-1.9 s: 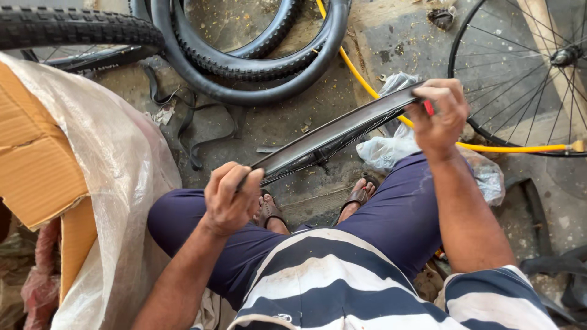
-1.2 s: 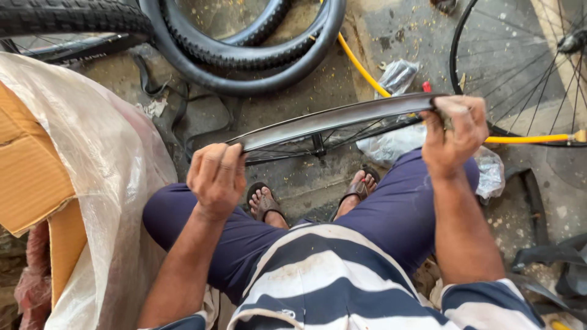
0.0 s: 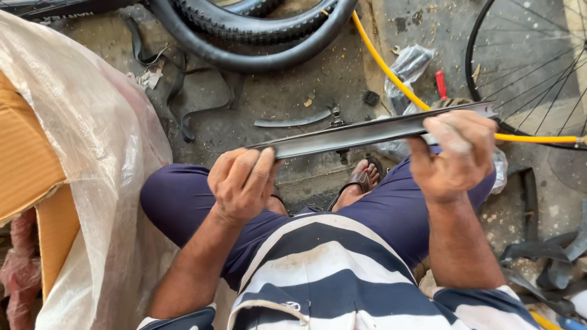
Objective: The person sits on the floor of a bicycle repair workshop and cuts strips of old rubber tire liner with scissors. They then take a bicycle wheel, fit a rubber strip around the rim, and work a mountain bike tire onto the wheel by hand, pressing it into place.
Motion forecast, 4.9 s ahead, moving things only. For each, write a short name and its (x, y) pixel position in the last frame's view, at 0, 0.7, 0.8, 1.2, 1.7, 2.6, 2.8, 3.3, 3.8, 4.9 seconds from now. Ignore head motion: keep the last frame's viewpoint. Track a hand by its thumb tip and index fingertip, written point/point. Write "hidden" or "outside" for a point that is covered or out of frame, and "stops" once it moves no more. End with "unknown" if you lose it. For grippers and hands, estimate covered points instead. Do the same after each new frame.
black spoked bicycle wheel: (344, 139) (368, 144) (377, 134) (372, 128) (374, 124) (371, 130) (363, 133) (358, 138) (359, 137) (347, 127)
black rubber rim strip: (349, 136) (367, 157) (355, 159) (369, 150) (371, 146) (351, 147) (345, 148) (344, 152) (351, 151) (354, 146)
left hand: (280, 158)/(268, 150) (263, 179)/(268, 176) (281, 193)/(278, 177) (320, 181)/(323, 169) (329, 178)/(328, 159) (327, 178)/(321, 157) (319, 168)/(316, 150) (318, 170)/(314, 158) (315, 178)/(304, 163) (333, 179)/(332, 163)
right hand: (413, 130)/(435, 125) (402, 138)/(429, 130) (378, 154)/(375, 150) (363, 157)/(385, 138) (368, 154)/(392, 138) (327, 170)/(348, 116) (324, 161)/(342, 113) (327, 166)/(341, 113) (330, 166)/(352, 106) (346, 168)/(350, 155)

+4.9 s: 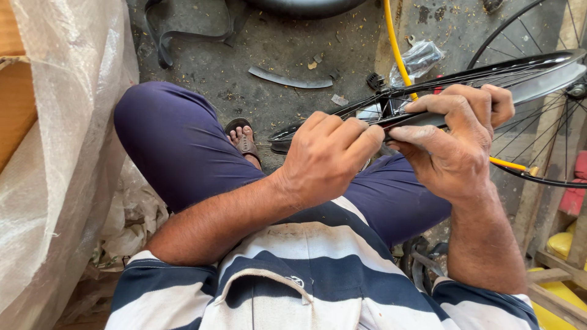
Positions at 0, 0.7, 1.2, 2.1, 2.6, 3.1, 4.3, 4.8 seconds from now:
black spoked bicycle wheel: (404, 99) (410, 102) (413, 100) (430, 95) (467, 96) (447, 100) (420, 100) (410, 108)
black rubber rim strip: (404, 122) (398, 131) (395, 129) (422, 106) (502, 58) (464, 76) (436, 58) (420, 76)
left hand: (369, 151)/(376, 134) (372, 144)/(376, 122) (378, 134)/(373, 125) (329, 159)/(330, 140) (409, 136)/(448, 81) (427, 101)/(442, 72) (398, 68)/(402, 45) (389, 87)/(390, 64)
right hand: (383, 143)/(394, 131) (382, 147)/(400, 137) (381, 143)/(406, 129) (454, 88)/(477, 78) (445, 100)/(466, 78) (432, 100)/(470, 71) (413, 69)/(462, 72) (399, 88)/(428, 76)

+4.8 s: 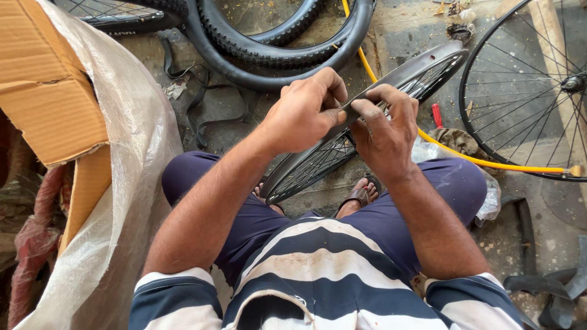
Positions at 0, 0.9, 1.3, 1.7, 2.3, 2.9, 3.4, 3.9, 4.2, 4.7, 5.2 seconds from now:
black spoked bicycle wheel: (360, 126) (355, 129) (353, 126) (354, 128) (354, 132) (362, 136) (358, 138) (362, 134) (357, 132) (364, 118) (370, 112)
black rubber rim strip: (358, 103) (353, 109) (355, 109) (354, 106) (368, 109) (382, 107) (370, 117) (361, 124) (360, 119) (362, 113) (381, 105)
left hand: (339, 116)/(334, 100) (346, 120)/(335, 125) (346, 109)/(347, 107) (346, 111)/(336, 111) (358, 113)/(344, 118) (368, 112)/(345, 127) (367, 113)/(342, 125) (308, 169)/(307, 167) (327, 150)/(327, 140) (324, 152)/(323, 141) (338, 161)/(336, 150)
right hand: (349, 115)/(358, 100) (348, 120)/(349, 110) (341, 127)/(366, 110) (341, 126)/(353, 102) (369, 110)/(384, 90) (394, 100)/(419, 75) (377, 123)/(377, 108) (379, 112)/(389, 95) (370, 117)/(386, 96) (384, 102)/(376, 95) (407, 76)/(407, 67)

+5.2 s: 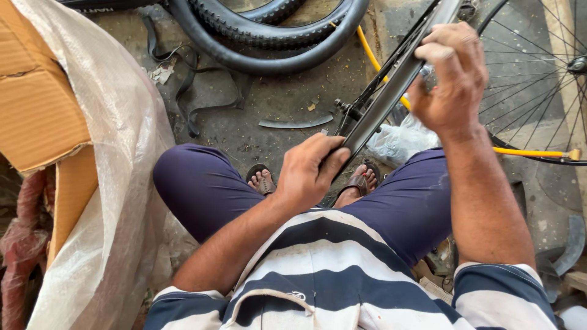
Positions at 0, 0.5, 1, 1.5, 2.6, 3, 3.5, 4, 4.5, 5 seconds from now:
black spoked bicycle wheel: (378, 101) (309, 89) (257, 69) (247, 58) (246, 52) (217, 37) (201, 78) (193, 57) (206, 94) (206, 116)
black rubber rim strip: (390, 93) (285, 71) (228, 48) (212, 26) (172, 21) (152, 15) (124, 60) (135, 29) (160, 86) (178, 109)
inflated black inner tube: (268, 27) (268, 27) (268, 27) (268, 27) outside (343, 49) stops
knobby mountain bike tire: (270, 20) (270, 20) (270, 20) (270, 20) (270, 20) (270, 20) outside outside (342, 55) (314, 108)
left hand: (344, 155)/(342, 143) (302, 149)/(294, 124) (271, 136)/(252, 119) (256, 129)/(240, 113) (241, 150)/(219, 132) (226, 113)/(202, 95) (210, 153)/(193, 145) (213, 113)/(190, 100) (209, 111)/(186, 101) (214, 119)/(191, 108)
right hand: (419, 60)/(419, 50) (354, 90)/(362, 61) (326, 114)/(334, 92) (330, 41)/(342, 46) outside (358, 23)/(362, 35) (282, 63)/(278, 22) outside (418, 51)/(412, 11) (387, 91)/(391, 55)

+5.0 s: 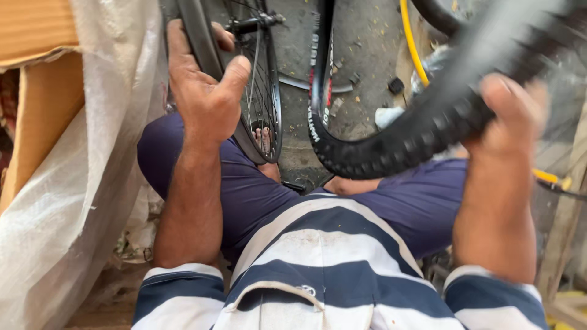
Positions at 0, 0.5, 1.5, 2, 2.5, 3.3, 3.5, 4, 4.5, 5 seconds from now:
black spoked bicycle wheel: (234, 55) (272, 62) hidden hidden (345, 74) outside outside outside (407, 18) (418, 27)
black rubber rim strip: (200, 37) (235, 51) hidden hidden hidden outside outside outside hidden hidden
knobby mountain bike tire: (431, 92) (422, 90) (420, 115) (414, 136) (433, 115) outside outside outside outside outside
left hand: (243, 62)/(217, 40) (273, 75)/(252, 36) unknown
right hand: (470, 83)/(480, 37) (459, 82)/(473, 45) (467, 118)/(473, 85) (475, 153)/(470, 112) (467, 140)/(455, 103) outside outside outside outside outside

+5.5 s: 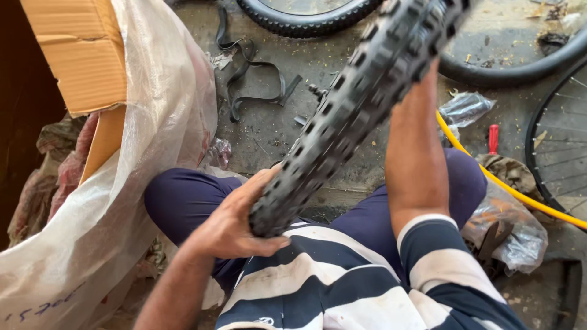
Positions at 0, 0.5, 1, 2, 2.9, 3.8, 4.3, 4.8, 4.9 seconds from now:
black spoked bicycle wheel: (335, 110) (355, 94) (328, 119) (378, 79) (307, 140) (391, 105) (417, 65) (378, 59) (381, 56)
knobby mountain bike tire: (358, 110) (368, 61) (321, 93) (395, 54) (312, 118) (380, 81) (406, 46) (385, 41) (385, 37)
left hand: (278, 243)/(276, 171) (276, 149)/(251, 80) (303, 131)/(285, 56) (299, 150)/(272, 67) (307, 104)/(297, 97) (290, 124)/(280, 79) (386, 1)/outside (333, 26)/outside (330, 32)/outside
right hand: outside (361, 45)/(372, 32) (366, 49)/(358, 41) (385, 78)/(424, 40) (348, 106)/(390, 84) (447, 47)/(441, 42) (336, 59)/(319, 47) (325, 53)/(308, 47) (341, 46)/(325, 39)

